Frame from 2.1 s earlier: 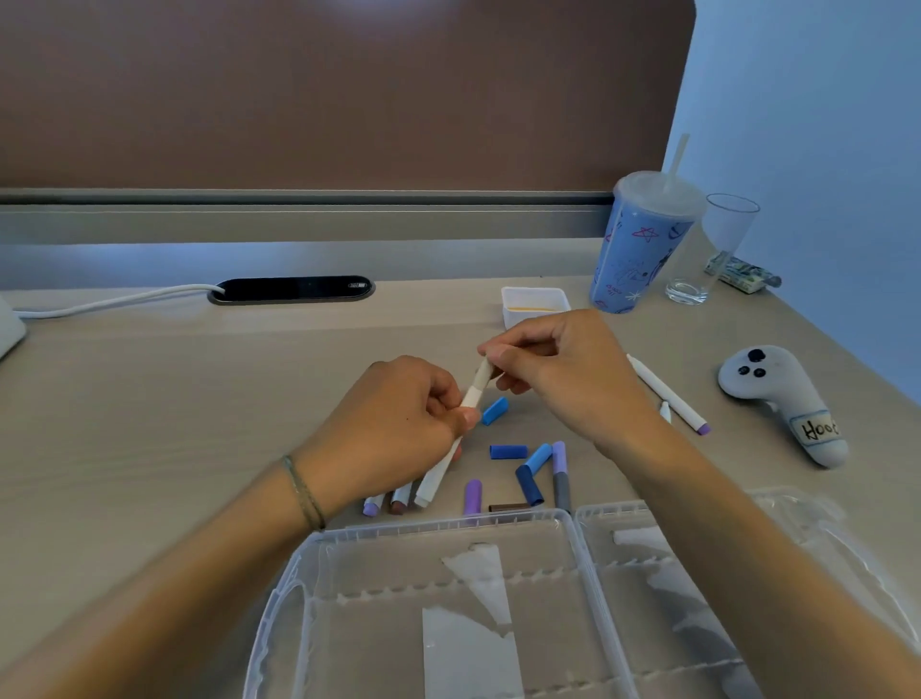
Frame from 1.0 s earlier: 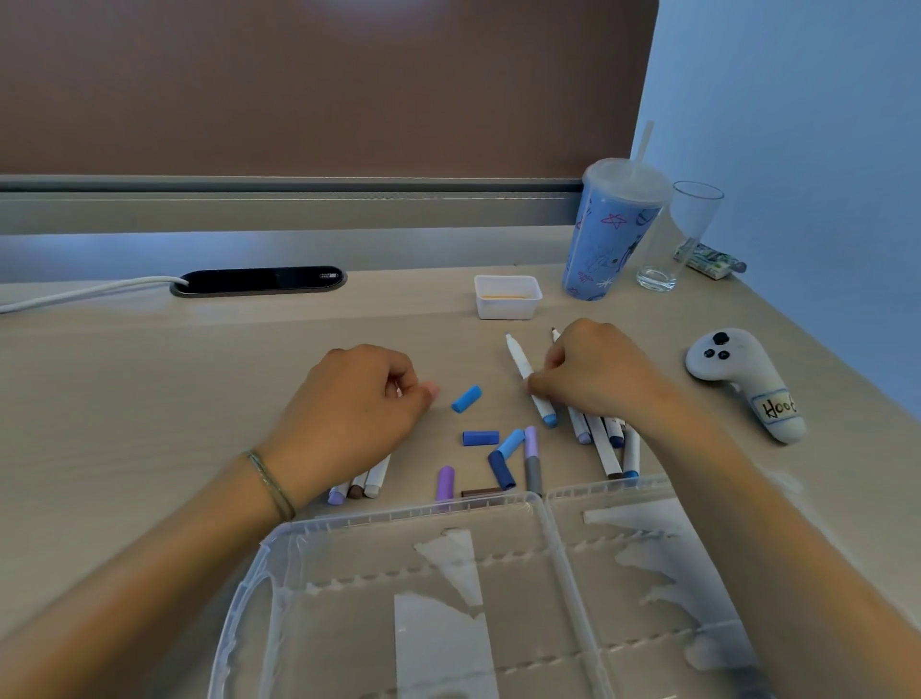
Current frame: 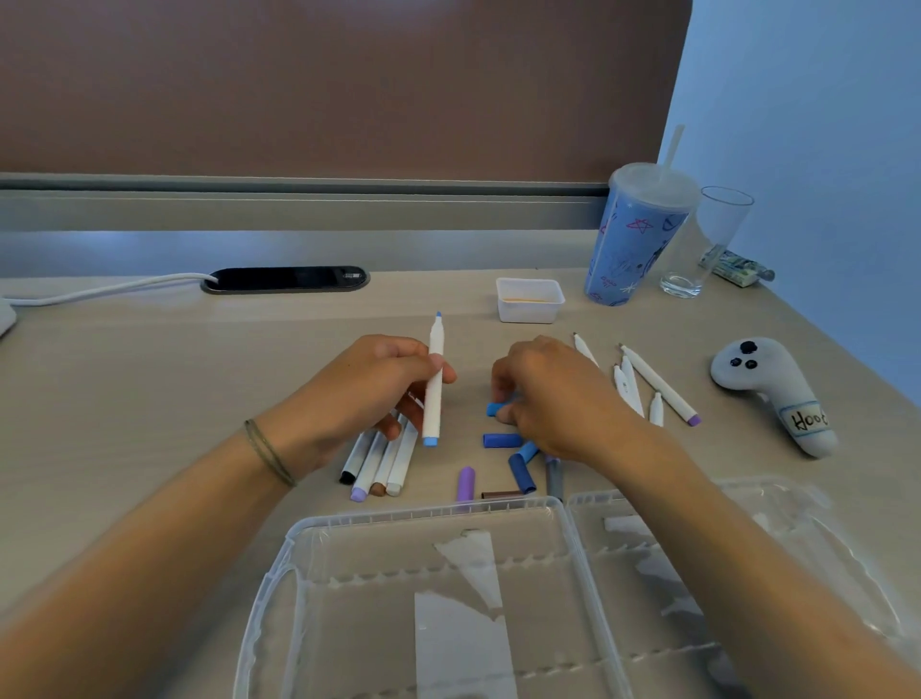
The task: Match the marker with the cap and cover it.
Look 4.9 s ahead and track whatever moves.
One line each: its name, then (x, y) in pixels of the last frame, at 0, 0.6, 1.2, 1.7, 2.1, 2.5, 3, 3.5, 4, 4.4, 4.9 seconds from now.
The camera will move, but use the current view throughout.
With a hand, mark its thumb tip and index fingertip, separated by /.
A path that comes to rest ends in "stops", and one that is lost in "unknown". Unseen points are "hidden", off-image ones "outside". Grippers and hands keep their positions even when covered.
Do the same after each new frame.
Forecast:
white marker with sky-blue end: (433, 380) (449, 416) (447, 417) (432, 425) (443, 450) (428, 464) (436, 473) stops
white marker with lavender end: (600, 424) (600, 424) (600, 424) (600, 424) (600, 424) (600, 424) (593, 405) (515, 390) (457, 398) (453, 410) (457, 418)
sky-blue cap: (497, 408) (514, 337) (508, 343) (474, 345) (467, 370) (463, 408) (467, 409) stops
lavender cap: (552, 446) (552, 446) (552, 446) (552, 446) (552, 446) (552, 446) (552, 446) (552, 446) (553, 448) (559, 453) (515, 343)
left hand: (435, 354)/(458, 383) (473, 395)/(483, 424) (476, 395)/(489, 421) (455, 388)/(469, 407) (468, 409)/(449, 437) (463, 427)/(417, 435) (475, 390)/(456, 419) (475, 370)/(487, 395) (450, 349)/(468, 387) (455, 362)/(471, 401) (482, 376)/(497, 411)
right hand: (498, 407)/(495, 397) (523, 325)/(523, 326) (514, 337)/(510, 331) (475, 359)/(480, 338) (487, 365)/(464, 352) (561, 362)/(552, 378) (570, 392)/(608, 380) (501, 374)/(524, 404) (544, 426)/(563, 434) (551, 435)/(552, 443) (528, 326)/(520, 337)

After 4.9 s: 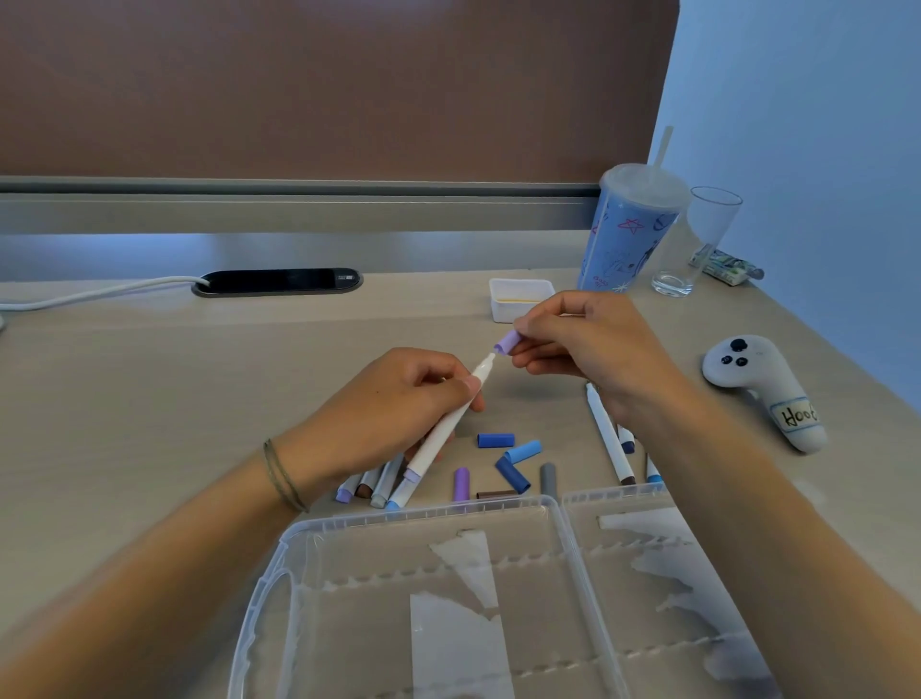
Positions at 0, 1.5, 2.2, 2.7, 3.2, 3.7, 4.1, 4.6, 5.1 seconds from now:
white marker with lavender end: (450, 417) (412, 446) (407, 470) stops
white marker with brown end: (609, 434) (609, 434) (555, 397) (433, 426) (428, 418) (423, 418) (417, 403) (448, 380) (453, 389)
lavender cap: (508, 342) (436, 396) hidden hidden hidden hidden (443, 402) stops
brown cap: (495, 494) (495, 494) (495, 494) (495, 494) (505, 491) (467, 441) (469, 420) (520, 338) (490, 352)
left hand: (476, 375)/(491, 410) (437, 410)/(394, 421) (467, 374)/(470, 382) (456, 405)/(464, 398) (452, 397)/(455, 392) (453, 395)/(449, 393) (445, 385)/(444, 394) (459, 377)/(477, 375) (468, 383)/(485, 378)
right hand: (521, 325)/(513, 336) (597, 371)/(611, 388) (538, 364)/(557, 387) (479, 441)/(519, 466) (456, 482)/(514, 447) (479, 441)/(492, 425) (463, 425)/(480, 419) (529, 329)/(499, 336) (494, 336)/(491, 335)

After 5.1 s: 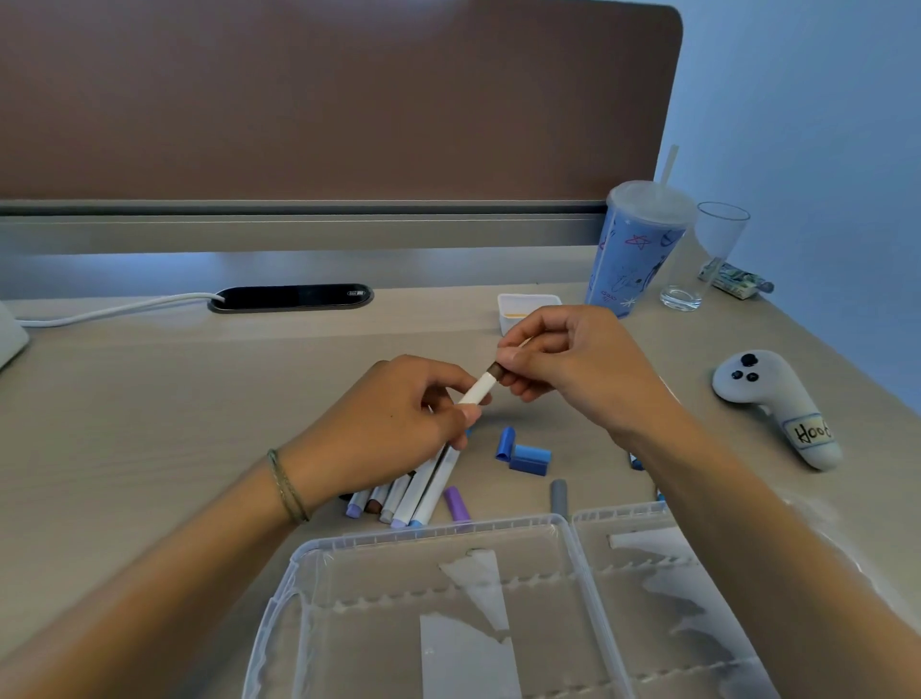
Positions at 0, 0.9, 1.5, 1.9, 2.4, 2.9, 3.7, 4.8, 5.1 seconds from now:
white marker with brown end: (463, 406) (423, 429) (404, 477) (404, 477) hidden hidden hidden hidden hidden
white marker with royal-blue end: (612, 388) (613, 387) (599, 382) (494, 394) (442, 404) (450, 419) (451, 424) (420, 466) (405, 496)
white marker with navy end: (640, 442) (640, 442) (640, 442) (640, 442) (640, 442) hidden hidden (631, 425) (620, 423)
brown cap: (499, 369) (461, 400) (455, 400) (455, 400) (455, 400) (455, 400) (455, 400) (455, 400) hidden
royal-blue cap: (505, 442) (505, 442) (505, 442) (505, 442) (505, 434) (524, 373) (489, 369) (448, 407) hidden
left hand: (477, 399)/(495, 395) (441, 419)/(443, 403) (443, 394)/(435, 400) (460, 365)/(465, 413) (442, 371)/(446, 413) (472, 389)/(459, 421) (470, 395)/(474, 424) (457, 413)/(415, 429) (464, 398)/(448, 420)
right hand: (504, 353)/(500, 352) (609, 350)/(615, 373) (600, 389)/(619, 408) (501, 403)/(518, 428) (490, 445)/(497, 425) (507, 338)/(508, 389) (504, 346)/(474, 344) (624, 405)/(652, 393) (614, 404)/(638, 408)

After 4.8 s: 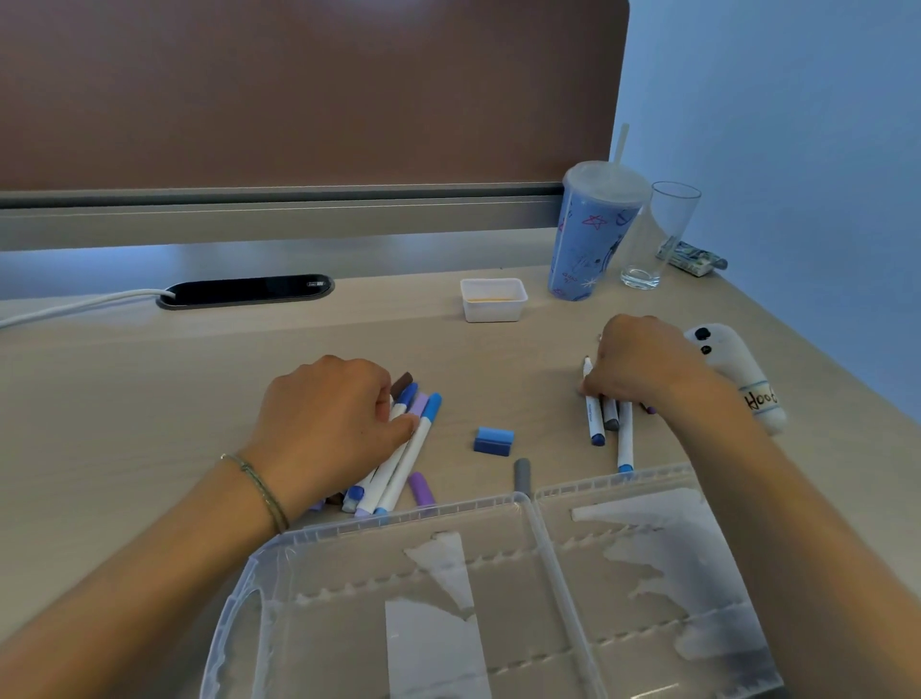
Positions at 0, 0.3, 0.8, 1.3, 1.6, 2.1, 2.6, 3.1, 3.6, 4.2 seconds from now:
white marker with royal-blue end: (376, 453) (359, 484) stops
white marker with navy end: (591, 402) (580, 400) (449, 406) (406, 394) (406, 396) (414, 397) (421, 395) (410, 396) (401, 407) (402, 416)
white marker with gray end: (610, 411) (610, 411) (610, 411) (610, 411) (610, 411) (610, 411) (610, 411) (610, 411) (610, 411) (606, 388)
navy cap: (491, 448) (491, 448) (491, 448) (491, 448) (497, 454) (498, 328) (484, 328) (461, 344) (441, 373) (436, 390)
light-blue cap: (495, 435) (495, 435) (495, 435) (479, 437) (477, 427) stops
left hand: (418, 399)/(376, 417) (424, 384)/(409, 406) (465, 398)/(459, 358) (424, 395)/(428, 363) (423, 392)/(428, 363) (428, 380)/(439, 385) (432, 380)/(450, 383) (424, 372)/(445, 371) (425, 384)/(410, 404) (422, 381)/(413, 386)
right hand: (586, 383)/(611, 370) (575, 383)/(599, 385) (446, 380)/(459, 405) (451, 415)/(517, 405) (462, 443)/(515, 422) (499, 316)/(498, 326) (492, 308)/(474, 319) (467, 322)/(449, 314) (548, 328)/(553, 355) (608, 375)/(626, 367)

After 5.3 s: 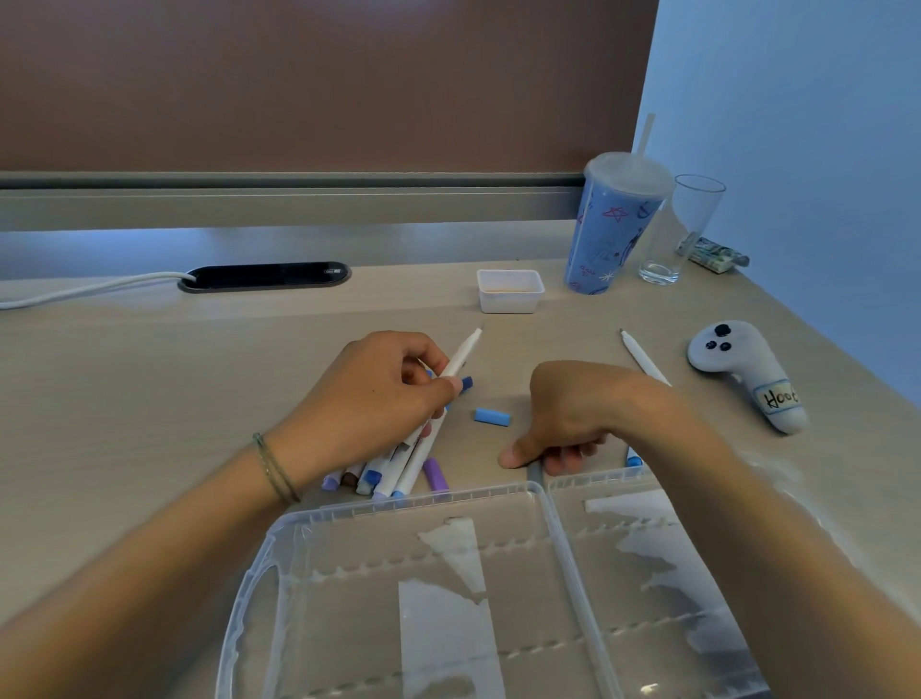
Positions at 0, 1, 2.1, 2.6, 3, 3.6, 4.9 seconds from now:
white marker with gray end: (443, 380) (453, 376) (436, 366) (405, 395) (404, 403) (428, 463) (428, 463)
white marker with light-blue end: (633, 455) (633, 455) (633, 455) (633, 455) (648, 416) (488, 366) (441, 367)
gray cap: (535, 468) (520, 333) (481, 336) (456, 390) (449, 398) hidden (470, 415)
light-blue cap: (492, 417) (492, 417) (492, 417) (492, 417) (492, 417) (492, 417) (509, 337)
left hand: (460, 372)/(458, 374) (467, 378)/(466, 380) (443, 352)/(458, 352) (423, 382)/(418, 382) (427, 388)/(417, 380) (500, 376)/(488, 352) (458, 368)/(459, 378)
right hand: (499, 459)/(546, 460) (512, 319)/(506, 327) (489, 319)/(471, 319) (607, 368)/(635, 395) (621, 402)/(654, 424) (466, 341)/(479, 377) (523, 351)/(517, 338)

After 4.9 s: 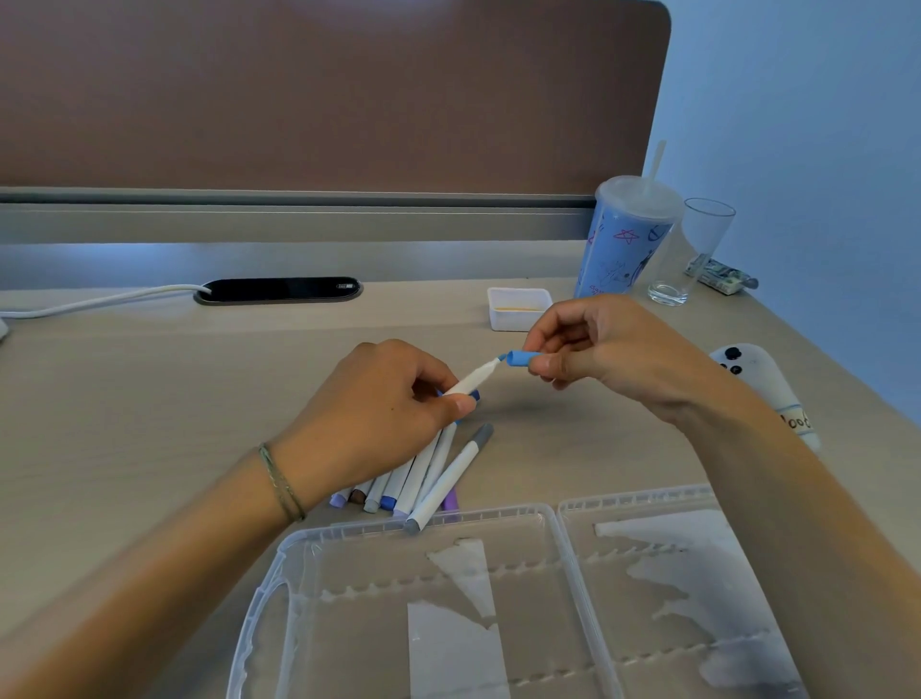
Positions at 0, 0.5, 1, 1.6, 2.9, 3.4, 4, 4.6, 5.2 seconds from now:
white marker with light-blue end: (459, 391) (455, 397) (456, 397) (430, 421) (413, 456) (413, 456) (413, 456) (413, 456) hidden
white marker with purple end: (690, 427) (690, 427) (690, 427) (661, 391) (404, 397) (417, 402) (454, 405) (440, 388) (435, 435)
light-blue cap: (521, 357) (499, 366) (497, 366) (468, 418) (463, 417) (463, 417) (463, 417) (463, 417) hidden
purple cap: (450, 500) (450, 500) (450, 500) (450, 500) hidden (516, 384) (511, 341) (476, 360) (465, 412)
left hand: (471, 388)/(470, 397) (475, 386)/(474, 393) (473, 389)/(466, 395) (440, 420)/(431, 398) (430, 355)/(429, 383) (451, 363)/(447, 387) (479, 382)/(473, 404) (467, 382)/(453, 387) (462, 424)/(437, 422)
right hand: (534, 371)/(529, 359) (512, 356)/(505, 353) (532, 326)/(523, 338) (663, 379)/(692, 379) (444, 490)/(477, 465) (516, 381)/(508, 381) (515, 325)/(521, 330) (479, 337)/(501, 353) (476, 391)/(482, 404)

